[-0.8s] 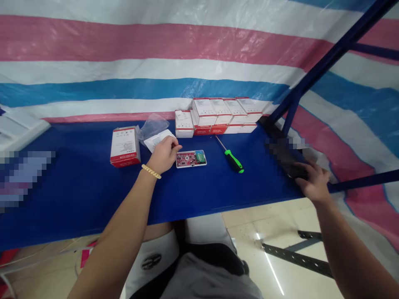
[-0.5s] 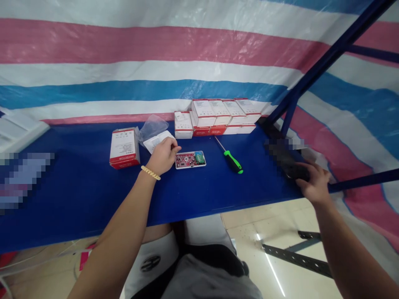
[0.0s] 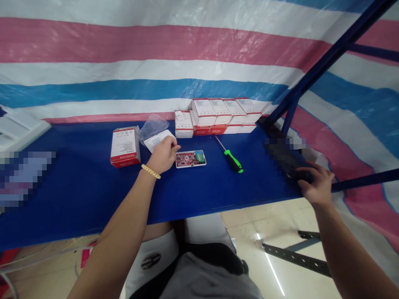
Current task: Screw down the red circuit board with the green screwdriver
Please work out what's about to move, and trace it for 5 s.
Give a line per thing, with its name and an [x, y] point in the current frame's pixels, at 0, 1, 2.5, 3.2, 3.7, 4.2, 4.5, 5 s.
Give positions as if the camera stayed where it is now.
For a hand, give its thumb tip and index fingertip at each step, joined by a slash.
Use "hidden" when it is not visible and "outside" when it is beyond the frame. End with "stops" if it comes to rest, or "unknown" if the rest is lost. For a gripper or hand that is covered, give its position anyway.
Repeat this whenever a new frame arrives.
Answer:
green and black screwdriver: [229, 156] [229, 156] [229, 156] [232, 153] [218, 152] [215, 155] [212, 134] [189, 115]
left hand: [177, 146]/[175, 147] [191, 160]/[188, 164] [189, 155]/[191, 152] [175, 145]/[176, 145] [182, 149]/[180, 149] [181, 152]/[181, 152] [177, 149]/[177, 149] [180, 148]/[180, 146]
right hand: [298, 178]/[296, 170] [257, 166]/[255, 161] [190, 152]/[190, 157] [228, 156]/[236, 157] [218, 155]/[212, 150] [216, 157]/[213, 155] [220, 126]/[226, 120] [189, 82]/[190, 80]

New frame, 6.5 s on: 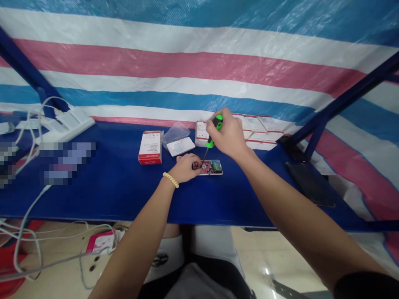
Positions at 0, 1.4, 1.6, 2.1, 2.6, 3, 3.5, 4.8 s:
left hand: [201, 169]/[201, 167] [201, 170]/[201, 166] [201, 169]/[201, 167] [201, 169]/[201, 167] [201, 169]/[201, 168] [201, 169]/[201, 167] [203, 176]/[201, 160] [203, 176]/[202, 157]
right hand: [208, 121]/[210, 118] [209, 123]/[213, 121] [210, 123]/[212, 120] [208, 123]/[210, 119] [206, 132]/[213, 132] [210, 130]/[213, 125] [208, 135]/[208, 128] [206, 131]/[214, 133]

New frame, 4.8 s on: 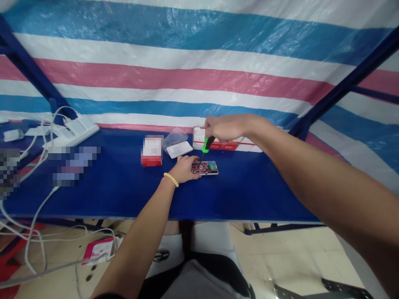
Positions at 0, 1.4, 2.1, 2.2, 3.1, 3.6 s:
green and black screwdriver: [206, 146] [204, 147] [217, 154] [220, 159] [220, 155] [215, 152]
left hand: [200, 176]/[199, 158] [200, 176]/[199, 166] [205, 160]/[199, 159] [206, 159]/[197, 162] [207, 155]/[197, 160] [203, 153]/[193, 158]
right hand: [201, 134]/[209, 137] [201, 137]/[204, 135] [231, 142]/[228, 150] [241, 154]/[236, 157] [290, 188]/[308, 178] [296, 191]/[313, 191]

